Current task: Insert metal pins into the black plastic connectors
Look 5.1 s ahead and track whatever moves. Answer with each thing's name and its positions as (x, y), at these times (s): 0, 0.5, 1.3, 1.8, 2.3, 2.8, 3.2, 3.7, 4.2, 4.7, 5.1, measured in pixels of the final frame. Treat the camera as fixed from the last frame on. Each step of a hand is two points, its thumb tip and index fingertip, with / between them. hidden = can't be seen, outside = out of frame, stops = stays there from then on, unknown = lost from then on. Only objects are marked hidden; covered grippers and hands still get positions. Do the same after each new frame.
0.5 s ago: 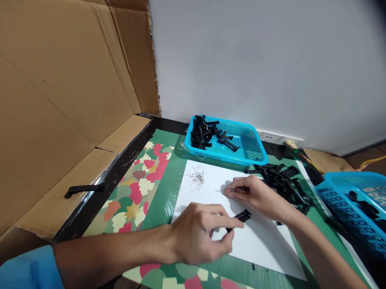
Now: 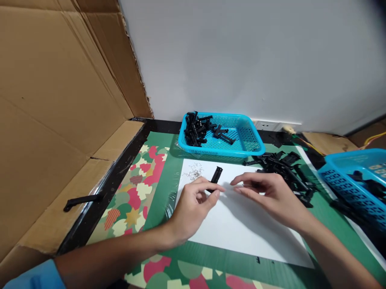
black plastic connector: (215, 179) (219, 182) (215, 180) (224, 185) (225, 188) (224, 189) (224, 190) (225, 190) (225, 189) (226, 191) (227, 193)
thin metal rod tool: hidden hidden hidden hidden hidden (235, 189) (237, 186) (238, 179) (236, 178) hidden hidden
left hand: (223, 190)/(228, 192) (225, 192)/(229, 198) (221, 189)/(217, 197) (223, 190)/(227, 199) (222, 190)/(225, 201) (224, 194)/(227, 204) (224, 197)/(229, 207) (224, 198)/(228, 207) (224, 198)/(228, 207) (222, 198)/(227, 211) (226, 205)/(231, 207)
right hand: (236, 186)/(233, 188) (231, 189)/(228, 193) (224, 191)/(219, 195) (236, 181)/(236, 186) (235, 184)/(231, 190) (235, 189)/(230, 195) (238, 189)/(237, 197) (240, 174)/(242, 176) (233, 173)/(239, 176) (232, 175)/(240, 180) (238, 184)/(230, 185)

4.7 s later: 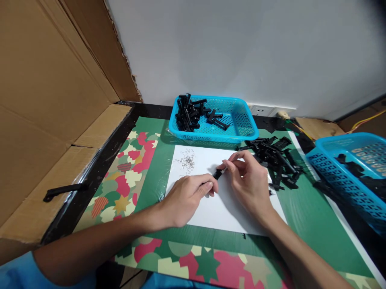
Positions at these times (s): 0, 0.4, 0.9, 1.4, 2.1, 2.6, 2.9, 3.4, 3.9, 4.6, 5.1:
black plastic connector: (217, 175) (218, 177) (228, 195) (242, 187) (242, 187) (242, 187) (242, 187) hidden hidden hidden hidden
black plastic connector: hidden hidden hidden hidden hidden (222, 118) (222, 152) (223, 199) (244, 236) (240, 221) (227, 209)
left hand: (213, 182)/(217, 194) (216, 189)/(221, 190) (221, 201)/(225, 190) (213, 204)/(215, 208) (235, 243)/(246, 206) (212, 181)/(221, 183) (215, 176)/(213, 157) (227, 203)/(223, 204) (237, 240)/(236, 231) (249, 241)/(245, 223) (237, 216)/(236, 205)
right hand: (224, 159)/(231, 165) (228, 168)/(221, 170) (239, 191)/(230, 195) (264, 194)/(260, 192) (253, 154)/(248, 152) (223, 119)/(225, 115) (226, 150)/(225, 160) (224, 161)/(214, 159) (196, 155)/(195, 155) (208, 160)/(208, 159) (213, 162)/(213, 164)

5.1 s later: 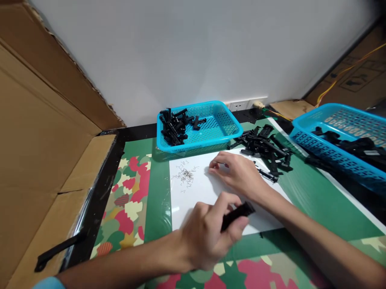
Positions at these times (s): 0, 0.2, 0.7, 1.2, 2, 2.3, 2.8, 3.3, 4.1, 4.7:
black plastic connector: (235, 215) (223, 199) (230, 206) (256, 240) (247, 263) (208, 189) (199, 180) (198, 180) (203, 179) (210, 178)
thin metal rod tool: hidden hidden hidden hidden hidden hidden (219, 166) (218, 170) (236, 188) hidden
left hand: (246, 220)/(242, 207) (235, 199)/(228, 201) (241, 210)/(235, 205) (257, 253)/(251, 233) (256, 278)/(259, 271) (216, 187)/(215, 186) (212, 176)/(214, 183) (209, 175)/(208, 181) (212, 179)/(214, 176) (220, 180)/(208, 161)
right hand: (210, 167)/(210, 169) (203, 165)/(203, 165) (213, 170)/(210, 174) (216, 174)/(222, 180) (219, 172)/(222, 178) (221, 173)/(222, 179) (211, 171)/(219, 178) (206, 172)/(209, 178) (220, 172)/(213, 174) (219, 169)/(221, 171)

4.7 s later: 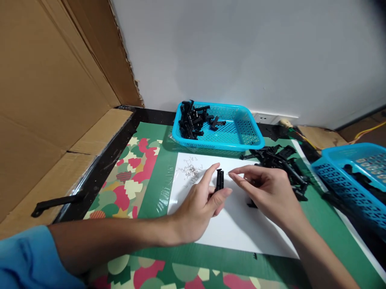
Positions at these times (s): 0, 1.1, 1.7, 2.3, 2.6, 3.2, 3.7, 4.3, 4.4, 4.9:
black plastic connector: (220, 182) (220, 189) (219, 187) (225, 187) (225, 187) hidden hidden (232, 206) (237, 203) (271, 198)
left hand: (232, 187)/(220, 164) (234, 197)/(224, 187) (233, 193)/(225, 188) (234, 191)/(226, 181) (236, 196)/(224, 196) (237, 195)/(224, 203) (234, 196)/(223, 206) (239, 216)/(231, 213) (240, 218)/(235, 214) (234, 227)/(246, 217)
right hand: (231, 176)/(230, 178) (230, 182)/(226, 186) (229, 186)/(227, 191) (243, 171)/(231, 170) (234, 168)/(233, 176) (227, 171)/(228, 178) (226, 171)/(228, 179) (232, 192)/(231, 196) (236, 193)/(231, 193) (259, 178)/(245, 178)

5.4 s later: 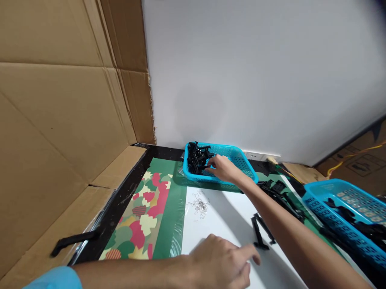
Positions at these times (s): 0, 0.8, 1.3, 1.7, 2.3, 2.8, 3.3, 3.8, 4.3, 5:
black plastic connector: hidden (252, 180) (245, 224) (279, 284) (270, 266) (251, 234) (226, 204) (225, 204) (223, 198) (224, 197)
thin metal rod tool: hidden hidden hidden hidden hidden hidden hidden (254, 198) (258, 203) (265, 219)
left hand: (247, 272)/(257, 260) (233, 217)/(229, 208) (242, 225)/(243, 233) outside/(266, 284) outside/(260, 266) (249, 240)/(240, 246) (227, 207)/(228, 221) (223, 201)/(221, 218) (227, 205)/(227, 214) (228, 207)/(228, 210)
right hand: (207, 168)/(209, 169) (247, 185)/(249, 192) (258, 219)/(263, 229) (210, 203)/(210, 200) (217, 200)/(219, 205) (234, 199)/(235, 201) (238, 207)/(241, 214) (244, 202)/(244, 208) (240, 208)/(239, 202) (238, 212)/(239, 213)

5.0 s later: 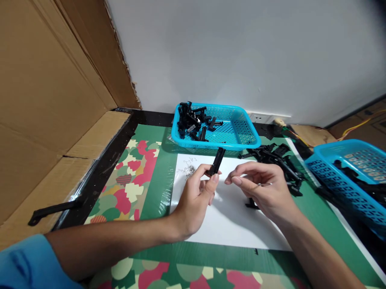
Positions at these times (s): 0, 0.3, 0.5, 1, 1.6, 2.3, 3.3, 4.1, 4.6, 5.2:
black plastic connector: (216, 163) (219, 166) (220, 167) (225, 168) (233, 193) (224, 206) (225, 178) (224, 181) (221, 175) (223, 181)
thin metal rod tool: (263, 185) (258, 182) (260, 188) (256, 190) (272, 196) (272, 207) (272, 183) (255, 196) (249, 190) (253, 175)
left hand: (220, 173)/(220, 176) (229, 181)/(228, 173) (231, 182)/(230, 175) (231, 183)/(230, 172) (221, 177)/(218, 200) (219, 179)/(208, 200) (227, 180)/(228, 184) (234, 190)/(232, 194) (228, 181)/(227, 188) (233, 189)/(232, 190)
right hand: (232, 178)/(232, 179) (230, 179)/(230, 177) (229, 181)/(228, 179) (229, 181)/(228, 183) (236, 187)/(235, 191) (238, 216)/(242, 222) (250, 178)/(251, 181) (238, 192)/(226, 174) (228, 187)/(229, 189) (241, 175)/(240, 181)

